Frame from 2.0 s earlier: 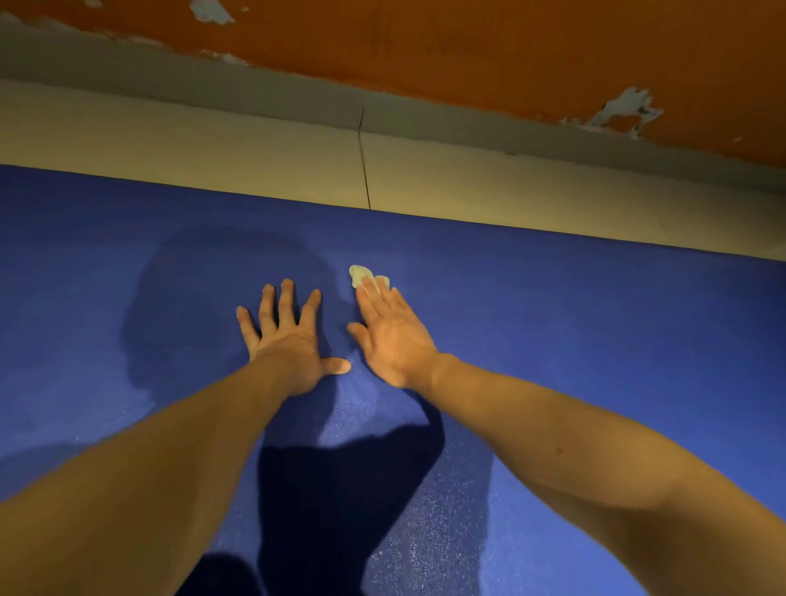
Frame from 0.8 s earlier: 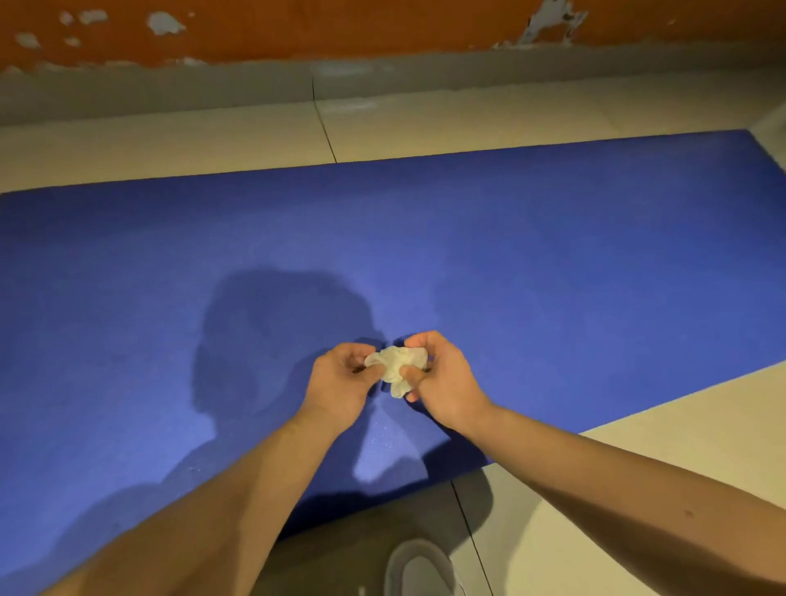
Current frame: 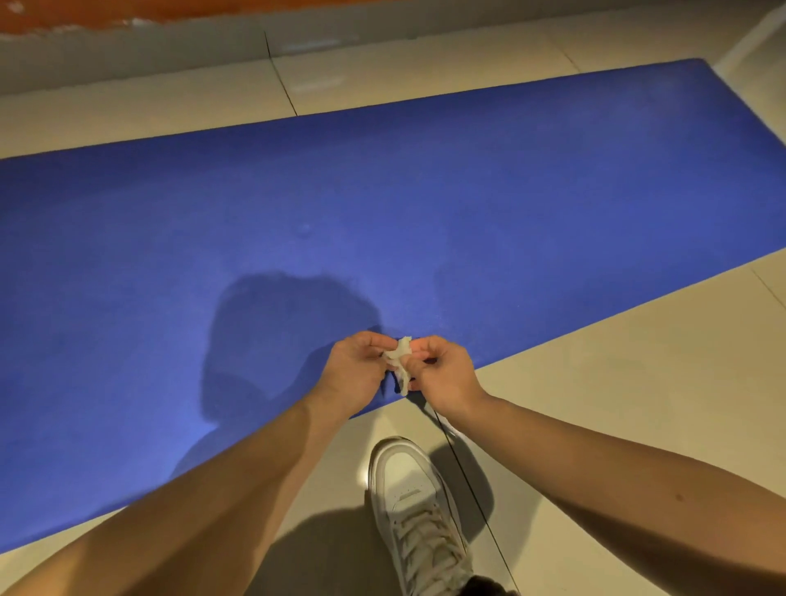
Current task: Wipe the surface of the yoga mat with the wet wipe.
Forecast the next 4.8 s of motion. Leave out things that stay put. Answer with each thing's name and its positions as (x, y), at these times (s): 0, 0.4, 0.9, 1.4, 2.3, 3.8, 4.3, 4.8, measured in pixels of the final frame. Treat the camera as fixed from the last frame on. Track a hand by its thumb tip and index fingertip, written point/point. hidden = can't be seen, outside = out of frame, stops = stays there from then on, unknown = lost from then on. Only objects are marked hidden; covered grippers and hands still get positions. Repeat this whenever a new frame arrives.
white wet wipe: (399, 362) (428, 342) (429, 349) (439, 343) (369, 381) (377, 346) (364, 315) (391, 356)
left hand: (380, 368)/(393, 351) (325, 390)/(294, 342) (316, 395)/(286, 342) (318, 396)/(286, 342) (318, 394)/(288, 342) (370, 363)/(375, 371) (302, 330)/(307, 313) (285, 379)/(274, 355)
right hand: (406, 362)/(408, 360) (439, 369)/(428, 357) (393, 376)/(410, 341) (411, 379)/(432, 340) (359, 433)/(361, 382) (375, 335)/(366, 350) (379, 302)/(379, 308) (400, 362)/(397, 368)

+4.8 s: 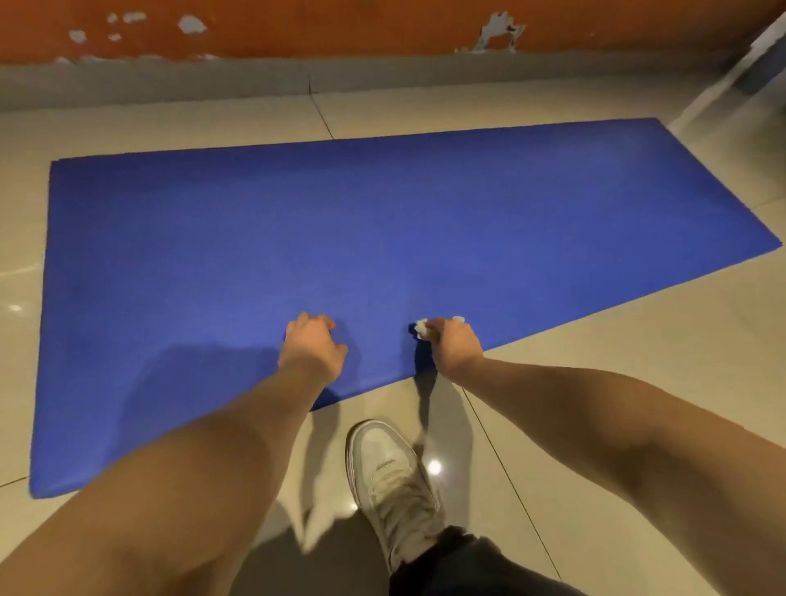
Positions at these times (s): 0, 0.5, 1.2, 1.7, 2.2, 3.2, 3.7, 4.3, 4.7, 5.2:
white wet wipe: (426, 329) (374, 355) (364, 335) (355, 326) (354, 310) (386, 263) (395, 245) (390, 236) (385, 223) (345, 227)
left hand: (340, 343)/(328, 325) (333, 365)/(301, 315) (316, 341)/(285, 294) (318, 344)/(279, 296) (310, 328)/(277, 296) (301, 320)/(264, 277) (301, 274)/(268, 243) (303, 273)/(272, 236) stops
right hand: (434, 334)/(431, 339) (355, 399)/(360, 364) (356, 381)/(355, 344) (339, 379)/(343, 344) (331, 360)/(334, 324) (357, 292)/(374, 269) (369, 269)/(385, 249) (358, 257)/(376, 239) (360, 248)/(371, 229) (335, 260)/(336, 239)

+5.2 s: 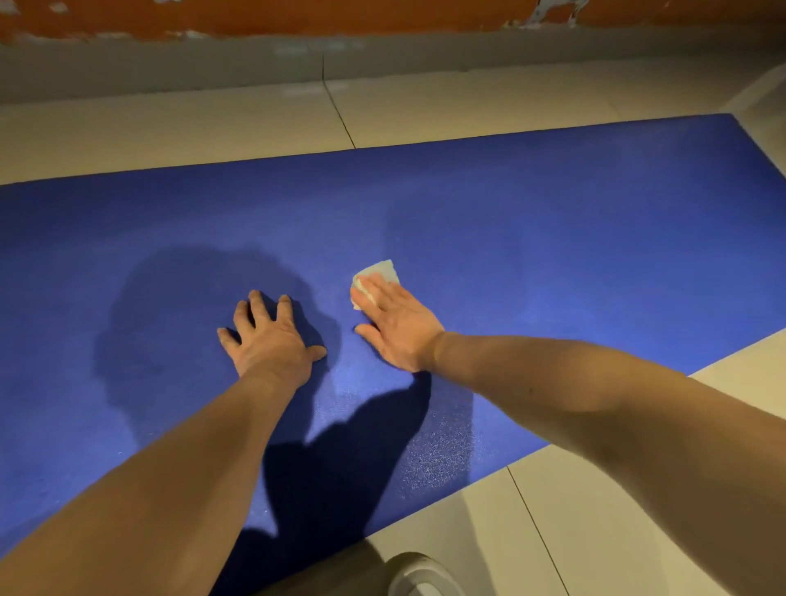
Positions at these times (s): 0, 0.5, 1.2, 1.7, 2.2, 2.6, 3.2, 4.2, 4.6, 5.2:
white wet wipe: (375, 279) (375, 260) (400, 223) (368, 222) (343, 222) (333, 213) (338, 220) (354, 176) (339, 162) (331, 150)
left hand: (320, 344)/(280, 292) (312, 323)/(276, 291) (307, 303)/(274, 259) (309, 305)/(273, 252) (308, 303)/(273, 254) (309, 304)/(275, 250) (308, 302)/(273, 256) (266, 276)/(217, 230) stops
right hand: (362, 325)/(361, 291) (359, 304)/(360, 269) (372, 256)/(384, 224) (353, 256)/(356, 229) (336, 256)/(334, 229) (313, 248)/(324, 219) (350, 229)/(342, 211) (333, 202)/(349, 176) (324, 196)/(340, 164) (303, 171)/(328, 147)

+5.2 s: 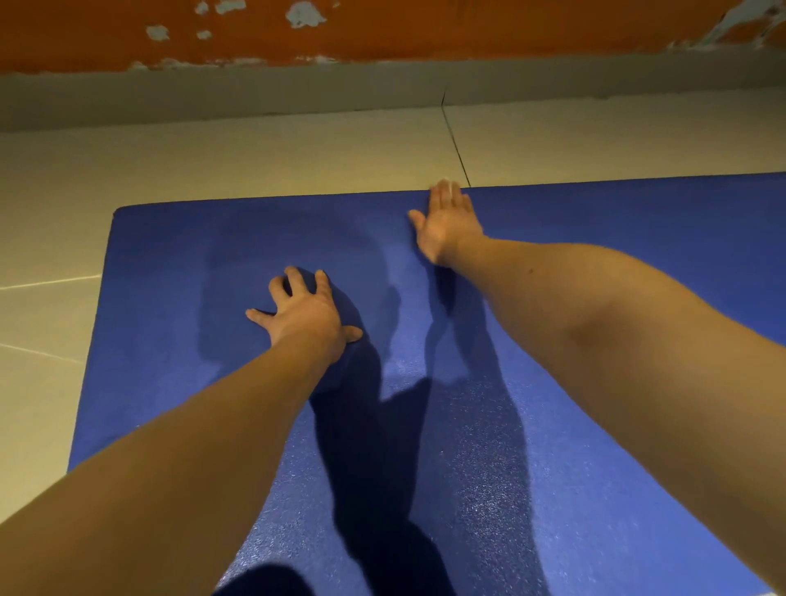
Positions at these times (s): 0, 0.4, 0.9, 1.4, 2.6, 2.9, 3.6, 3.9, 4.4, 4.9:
white wet wipe: (447, 189) (358, 207) (412, 224) (404, 281) (378, 341) (365, 330) (375, 246) (345, 212) (410, 186) (375, 199)
left hand: (359, 329)/(317, 267) (357, 327)/(317, 266) (360, 327)/(318, 265) (357, 307)/(325, 272) (379, 338)/(372, 313) (357, 311)/(357, 312) (312, 329)/(254, 269) stops
right hand: (414, 211)/(443, 185) (344, 250)/(357, 212) (417, 229)/(418, 234) (409, 264)/(406, 260) (391, 324)/(393, 307) (378, 330)/(371, 304) (356, 292)/(359, 254) (322, 246)/(343, 207) (404, 201)/(425, 175) (361, 229)/(372, 196)

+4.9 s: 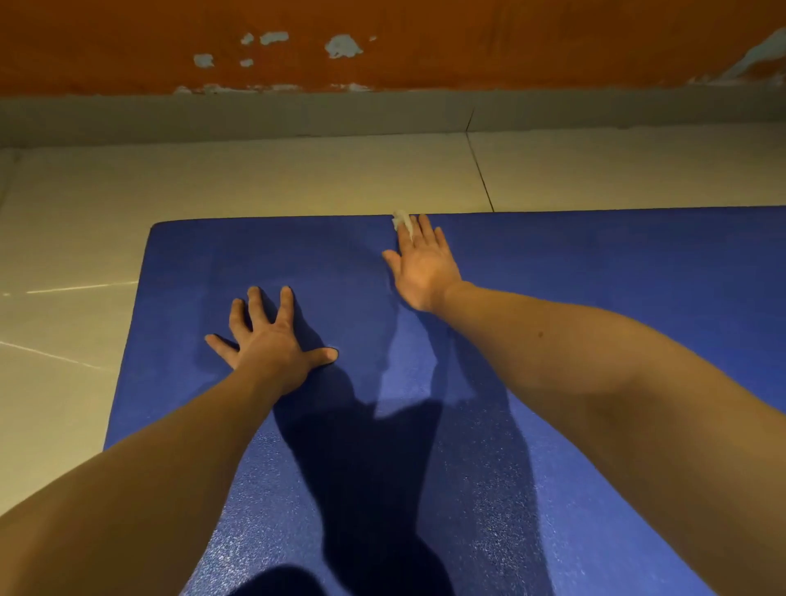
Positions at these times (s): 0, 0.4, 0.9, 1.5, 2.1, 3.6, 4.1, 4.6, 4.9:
white wet wipe: (403, 222) (398, 258) (400, 260) (390, 248) (434, 232) (368, 324) (371, 359) (391, 374) (449, 360)
left hand: (339, 347)/(285, 284) (340, 347)/(285, 284) (341, 347)/(284, 285) (341, 347)/(284, 285) (341, 347)/(285, 286) (336, 390)/(295, 336) (338, 423)/(295, 364) (338, 467)/(294, 401) (348, 497)/(299, 423)
right hand: (389, 251)/(400, 219) (409, 251)/(407, 243) (408, 264)/(409, 273) (380, 279)/(392, 242) (424, 254)/(438, 224) (369, 369)/(372, 327) (365, 409)/(372, 362) (381, 426)/(393, 378) (456, 399)/(461, 354)

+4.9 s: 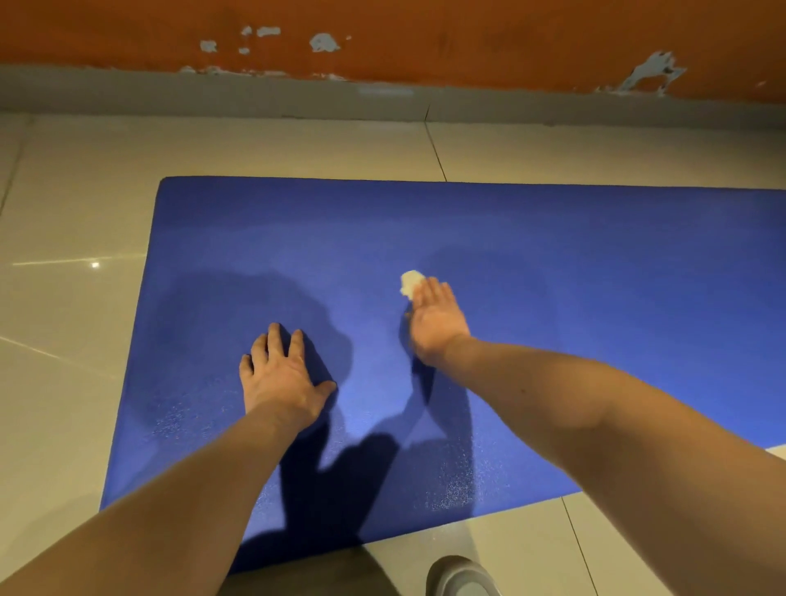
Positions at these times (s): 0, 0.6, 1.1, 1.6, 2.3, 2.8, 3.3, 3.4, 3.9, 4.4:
white wet wipe: (411, 284) (392, 325) (342, 336) (411, 307) (373, 384) (387, 358) (376, 369) (350, 403) (392, 405) (456, 400)
left hand: (334, 376)/(294, 324) (333, 382)/(294, 329) (332, 379)/(295, 329) (325, 394)/(296, 338) (329, 435)/(299, 365) (327, 434)/(301, 365) (313, 449)/(293, 387) (308, 464)/(288, 399) (307, 496)/(288, 425) (305, 496)/(288, 426)
right hand: (416, 311)/(420, 282) (394, 351)/(398, 314) (334, 380)/(342, 335) (384, 342)/(408, 308) (355, 428)/(366, 376) (366, 397)/(381, 353) (353, 413)/(369, 367) (334, 453)/(339, 399) (369, 453)/(388, 403) (427, 439)/(455, 394)

